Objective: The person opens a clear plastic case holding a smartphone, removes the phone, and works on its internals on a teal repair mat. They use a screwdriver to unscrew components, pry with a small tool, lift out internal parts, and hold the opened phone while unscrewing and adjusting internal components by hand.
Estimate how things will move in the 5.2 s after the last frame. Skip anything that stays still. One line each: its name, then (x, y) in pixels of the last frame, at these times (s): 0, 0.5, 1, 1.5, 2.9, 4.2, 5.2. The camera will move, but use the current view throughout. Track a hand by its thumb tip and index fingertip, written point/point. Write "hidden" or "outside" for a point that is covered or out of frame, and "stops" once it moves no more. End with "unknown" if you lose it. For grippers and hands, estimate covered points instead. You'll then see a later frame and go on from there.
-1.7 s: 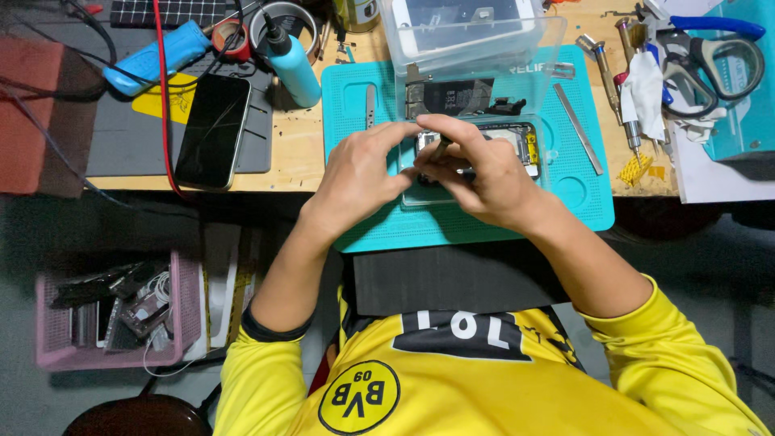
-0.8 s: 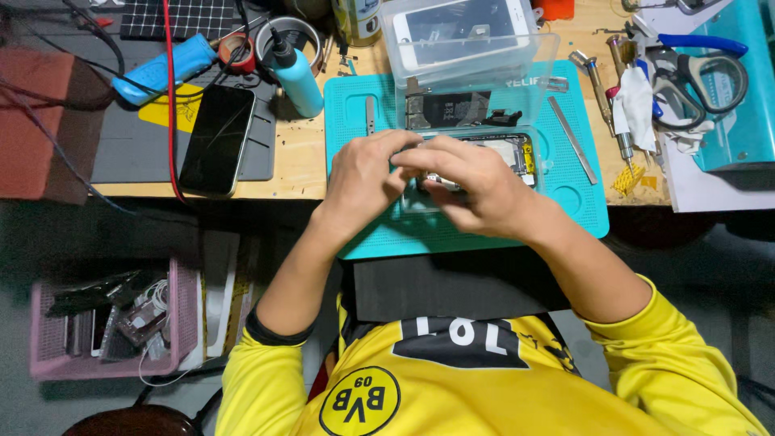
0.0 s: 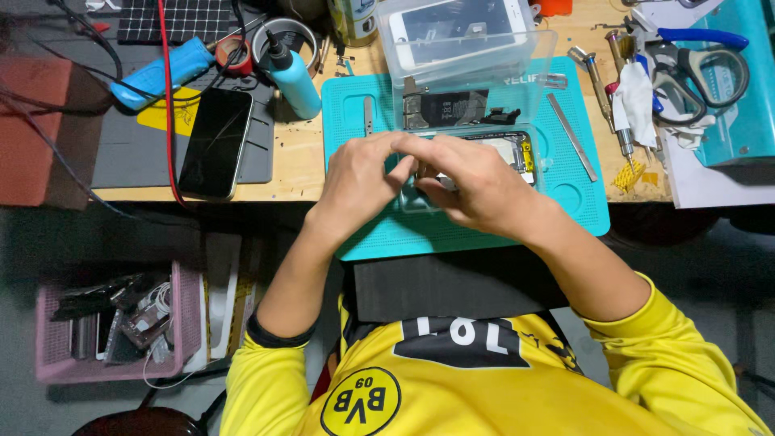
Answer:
brass precision screwdriver: (421, 168) (421, 170) (447, 146) (441, 131) (427, 142) (427, 138) (451, 126)
left hand: (409, 160)/(416, 144) (411, 156)/(414, 145) (405, 156)/(411, 132) (405, 166)/(405, 135) (423, 189)/(417, 143) (421, 191)/(416, 144) (419, 194)/(416, 135)
right hand: (423, 187)/(398, 146) (422, 190)/(400, 141) (441, 167)/(431, 114) (440, 148)/(444, 131) (427, 157)/(409, 120) (423, 162)/(408, 112) (446, 143)/(447, 125)

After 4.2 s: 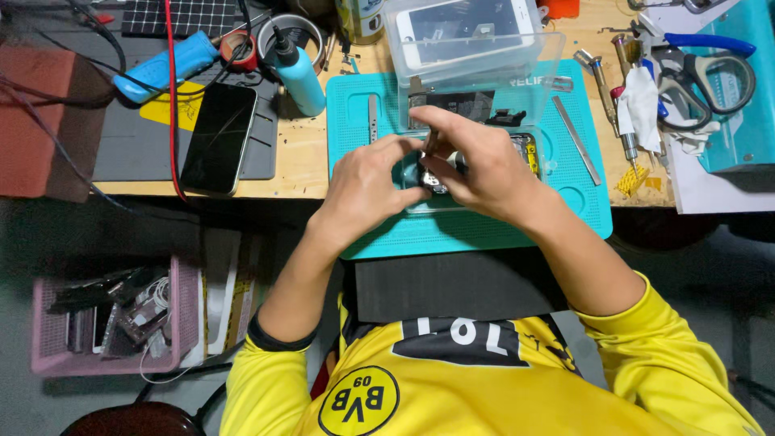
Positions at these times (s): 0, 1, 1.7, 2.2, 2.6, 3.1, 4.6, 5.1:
brass precision screwdriver: (432, 140) (456, 129) (443, 129) (432, 137) (428, 138) (425, 137) (459, 121) (445, 140)
left hand: (424, 192)/(420, 146) (422, 196)/(420, 137) (426, 192)/(416, 138) (424, 190)/(420, 135) (423, 189)/(419, 136) (424, 189)/(418, 143) (414, 162)/(408, 122) (400, 143)/(397, 124)
right hand: (427, 164)/(414, 114) (451, 145)/(452, 127) (436, 145)/(434, 93) (427, 149)/(417, 113) (428, 153)/(413, 110) (423, 149)/(405, 109) (458, 141)/(453, 92) (443, 153)/(444, 144)

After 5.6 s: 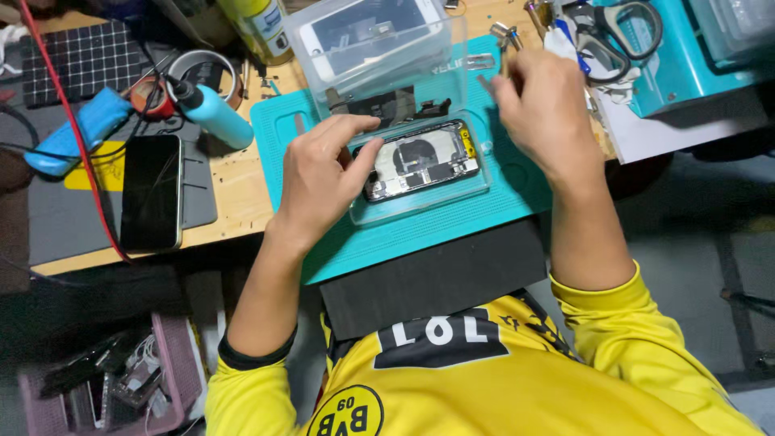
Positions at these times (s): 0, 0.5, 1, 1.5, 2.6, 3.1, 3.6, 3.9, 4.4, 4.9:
brass precision screwdriver: (505, 63) hidden hidden hidden (484, 118) stops
curved metal tweezers: (300, 127) (300, 127) (270, 112) (398, 124) (397, 150) (396, 151) (392, 151) (398, 151) (406, 144) (477, 110)
left hand: (377, 143)/(373, 124) (322, 150)/(297, 136) (284, 135)/(263, 113) (348, 158)/(337, 126) (373, 197)/(353, 137) (373, 196)/(353, 140) (373, 196)/(352, 140) (372, 197)/(352, 140) (372, 197)/(351, 141) (385, 201)/(360, 139)
right hand: (492, 76)/(505, 77) (463, 89)/(474, 85) (360, 137)/(337, 100) (405, 129)/(406, 118) (396, 145)/(400, 140) (395, 146)/(398, 141) (392, 150)/(396, 145) (399, 146)/(401, 143) (409, 143)/(416, 139) (465, 128)/(474, 111)

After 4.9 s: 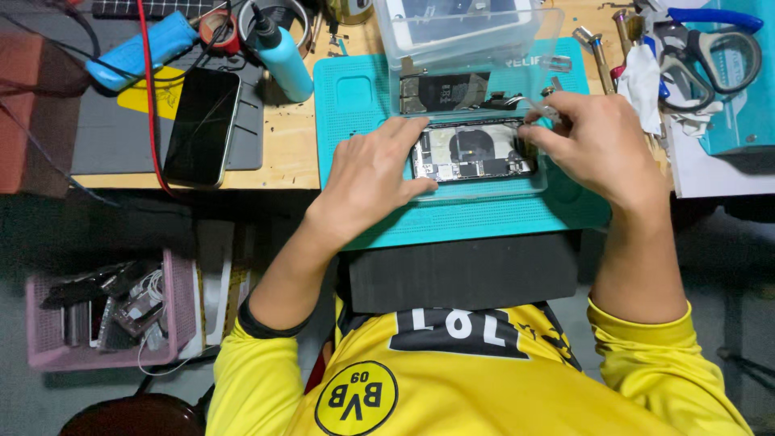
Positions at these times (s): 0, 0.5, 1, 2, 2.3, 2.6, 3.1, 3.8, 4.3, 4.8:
opened smartphone chassis with exposed internals: (475, 153) (481, 157) (476, 165) (413, 72) (400, 84) (391, 84) (395, 92) (395, 90) (397, 90) (401, 91)
curved metal tweezers: (545, 114) (551, 107) (587, 93) (545, 58) (543, 56) (519, 89) (512, 93) (508, 102) (513, 109) (518, 111)
left hand: (432, 186)/(423, 118) (467, 189)/(453, 136) (473, 179)/(465, 135) (443, 97)/(455, 92) (437, 100)/(463, 96) (430, 95)/(459, 91) (435, 100)/(464, 95) (432, 103)/(462, 101) (432, 106)/(460, 104) (435, 107)/(458, 107)
right hand: (527, 130)/(538, 115) (531, 118)/(541, 106) (561, 98)/(572, 95) (517, 73)/(504, 58) (543, 64)/(517, 52) (513, 93)/(504, 77) (505, 93)/(499, 75) (503, 104)/(492, 99) (506, 110)/(497, 106) (517, 112)/(508, 107)

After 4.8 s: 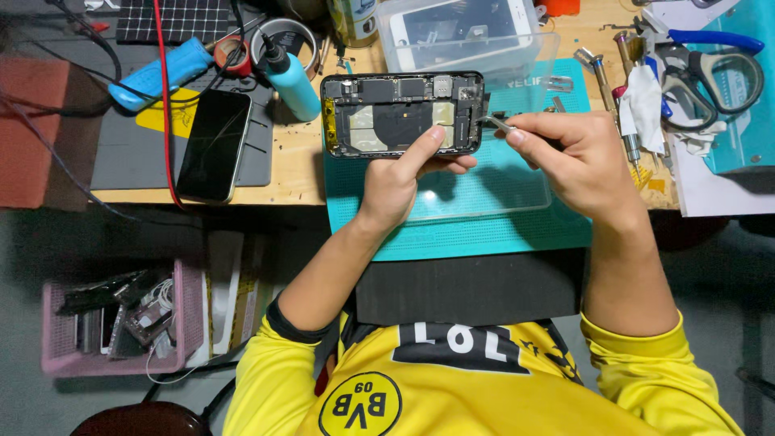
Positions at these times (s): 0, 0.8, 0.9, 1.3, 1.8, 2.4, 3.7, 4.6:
opened smartphone chassis with exposed internals: (402, 115) (391, 101) (394, 100) (407, 111) (404, 112) (386, 111) (375, 123) (378, 113)
brass precision screwdriver: (562, 158) (562, 158) (562, 158) (562, 158) (562, 121) (542, 129) (487, 141) (488, 114)
curved metal tweezers: (516, 134) (531, 154) (517, 160) stops
left hand: (434, 130)/(457, 130) (433, 115)/(455, 121) (439, 117)/(465, 125) (447, 126)/(470, 129) (442, 126)/(466, 127) (430, 121)/(466, 126) (416, 124)/(437, 113) (415, 126)/(438, 116)
right hand: (515, 136)/(506, 130) (521, 159)/(530, 141) (510, 167)/(521, 152) (588, 129)/(595, 121) (570, 119)/(584, 124) (527, 133)/(544, 115) (466, 143)/(479, 128) (465, 122)/(489, 61)

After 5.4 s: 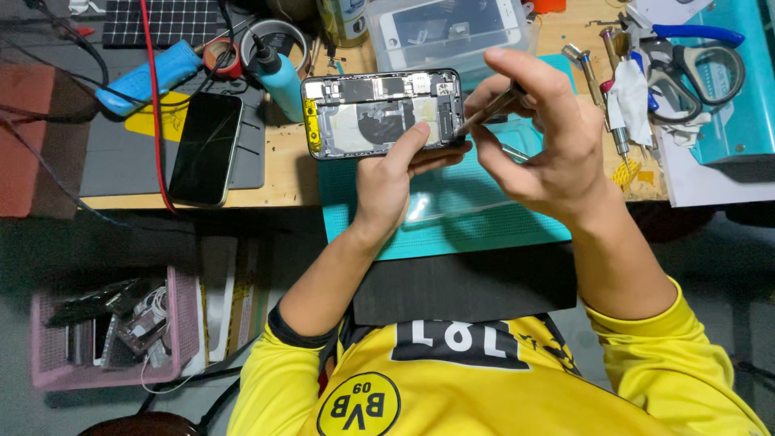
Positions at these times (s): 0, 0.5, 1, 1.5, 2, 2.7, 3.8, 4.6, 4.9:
opened smartphone chassis with exposed internals: (381, 114) (382, 114) (382, 116) (384, 116) (406, 126) (403, 130) (380, 117) stops
brass precision screwdriver: (490, 109) (493, 112) (496, 112) (534, 93) (544, 55) (520, 90) (560, 122) (543, 126) (549, 127)
curved metal tweezers: (513, 151) (513, 151) (513, 151) (513, 151) (513, 151) (513, 151) (518, 122) (505, 130) (508, 132)
left hand: (420, 127)/(443, 118) (422, 129)/(443, 119) (422, 130)/(442, 118) (422, 129)/(448, 119) (441, 145)/(464, 140) (441, 147)/(462, 138) (419, 129)/(448, 128) (423, 133)/(450, 131) (423, 135)/(453, 137)
right hand: (471, 124)/(502, 59) (466, 133)/(508, 53) (466, 138)/(506, 59) (494, 117)/(560, 39) (516, 71)/(525, 58) (496, 102)/(516, 105) (534, 140)/(537, 124) (523, 138)/(514, 131) (524, 142)/(516, 131)

